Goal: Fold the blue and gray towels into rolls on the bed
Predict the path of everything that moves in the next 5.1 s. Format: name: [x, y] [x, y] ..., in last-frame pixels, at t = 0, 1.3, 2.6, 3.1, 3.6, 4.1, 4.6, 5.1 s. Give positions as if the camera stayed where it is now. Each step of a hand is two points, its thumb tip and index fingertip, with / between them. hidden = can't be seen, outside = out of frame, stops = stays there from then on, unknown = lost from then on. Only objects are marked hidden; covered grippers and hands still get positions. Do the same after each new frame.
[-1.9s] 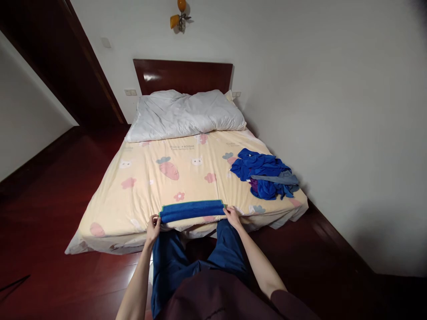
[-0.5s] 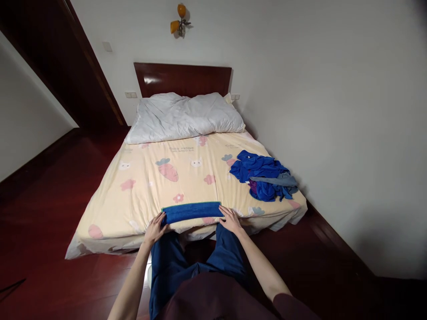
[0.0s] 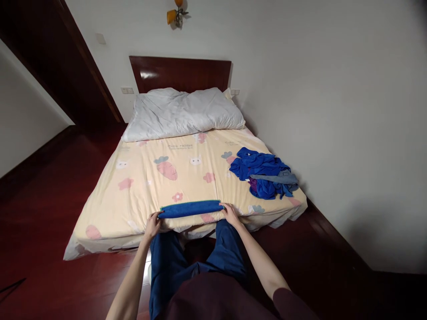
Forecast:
blue towel with green trim: [191, 209] [191, 203] [191, 202] [190, 198] [153, 177] [115, 179] stops
left hand: [160, 219]/[163, 211] [163, 201]/[161, 198] [177, 206]/[182, 194] [174, 202]/[179, 194] [141, 201]/[135, 194] [110, 203]/[98, 200] [114, 204]/[102, 200] [116, 200]/[94, 201]
right hand: [224, 210]/[218, 205] [219, 196]/[220, 193] [211, 193]/[214, 198] [207, 180]/[205, 181] [127, 160]/[132, 161] [58, 173]/[71, 172] [64, 174]/[77, 172] [100, 174]/[122, 162]

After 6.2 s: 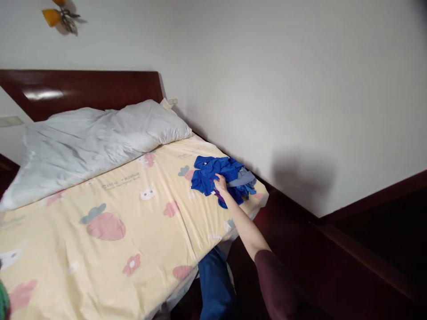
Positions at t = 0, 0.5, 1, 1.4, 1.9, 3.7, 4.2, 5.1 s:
plain royal blue towel: [215, 172] [213, 171] [153, 275] [149, 310] outside outside [126, 282] [137, 249]
right hand: [215, 179]/[214, 173] [213, 171]/[211, 168] outside outside outside [233, 314]/[229, 311] [227, 240]/[224, 230] [198, 202]/[198, 199]

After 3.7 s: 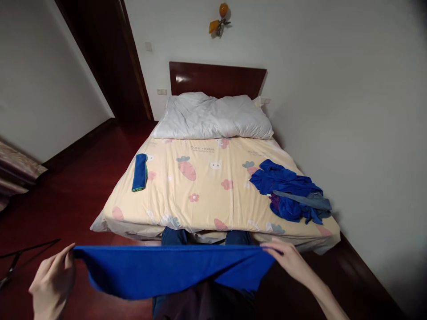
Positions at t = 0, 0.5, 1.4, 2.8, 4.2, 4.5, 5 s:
plain royal blue towel: [172, 269] [193, 201] [200, 190] [198, 196] stops
right hand: [265, 248]/[259, 248] [284, 210]/[280, 208] [269, 177]/[267, 177] [249, 216]/[245, 212] [239, 181]/[237, 178] [242, 183]/[241, 183] [243, 184]/[242, 183]

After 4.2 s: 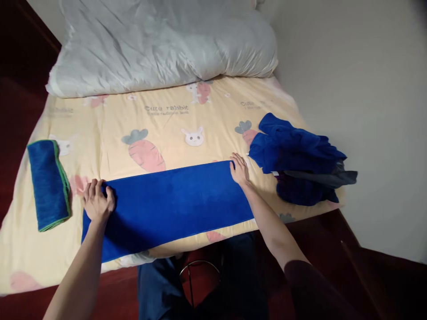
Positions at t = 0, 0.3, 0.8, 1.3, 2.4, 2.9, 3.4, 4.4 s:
plain royal blue towel: [175, 207] [176, 205] [175, 205] [174, 209] [171, 223] [171, 223] [171, 223] [173, 211]
left hand: [111, 187]/[104, 179] [100, 188]/[95, 185] [101, 194]/[100, 188] [152, 208]/[146, 192] outside/[146, 312] [175, 293]/[175, 282] [178, 262]/[177, 254] [182, 242]/[183, 237]
right hand: [232, 164]/[229, 158] [236, 165]/[234, 164] [239, 168]/[236, 164] [200, 190]/[202, 176] [242, 290]/[233, 271] [239, 288]/[231, 272] [236, 284]/[230, 272] [172, 174]/[173, 173]

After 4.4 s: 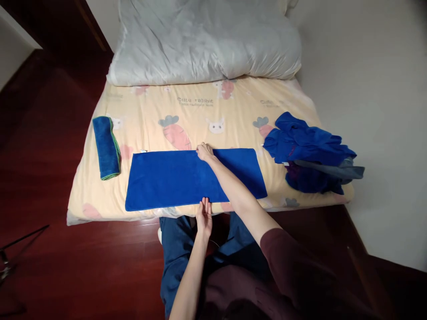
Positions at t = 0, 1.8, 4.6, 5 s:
plain royal blue towel: [196, 178] [203, 193] [202, 186] [202, 183]
left hand: [201, 203]/[202, 200] [64, 165]/[84, 158] [178, 224]/[176, 224] [176, 208]/[177, 211]
right hand: [197, 151]/[196, 151] [299, 141]/[290, 117] [235, 210]/[240, 208] [221, 165]/[225, 165]

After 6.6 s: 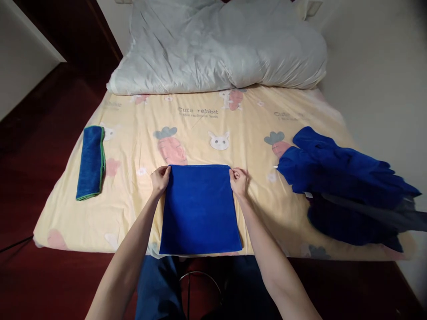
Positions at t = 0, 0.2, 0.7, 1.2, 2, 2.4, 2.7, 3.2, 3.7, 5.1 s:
plain royal blue towel: [200, 208] [200, 208] [200, 207] [201, 203] [199, 200] [199, 200] [199, 198] [199, 196] [199, 203] [198, 200]
left hand: [170, 166]/[170, 168] [172, 166]/[171, 166] [174, 165]/[172, 167] [187, 180]/[185, 168] [189, 234]/[188, 214] [158, 283]/[157, 260] [161, 267]/[172, 248] [163, 253]/[172, 241] [158, 269]/[171, 251] [159, 239]/[162, 236]
right hand: [231, 169]/[229, 172] [229, 167]/[229, 171] [227, 166]/[227, 170] [234, 166]/[234, 165] [212, 219]/[212, 200] [240, 264]/[244, 243] [237, 263]/[232, 246] [234, 254]/[222, 243] [238, 264]/[228, 247] [236, 245]/[240, 251]

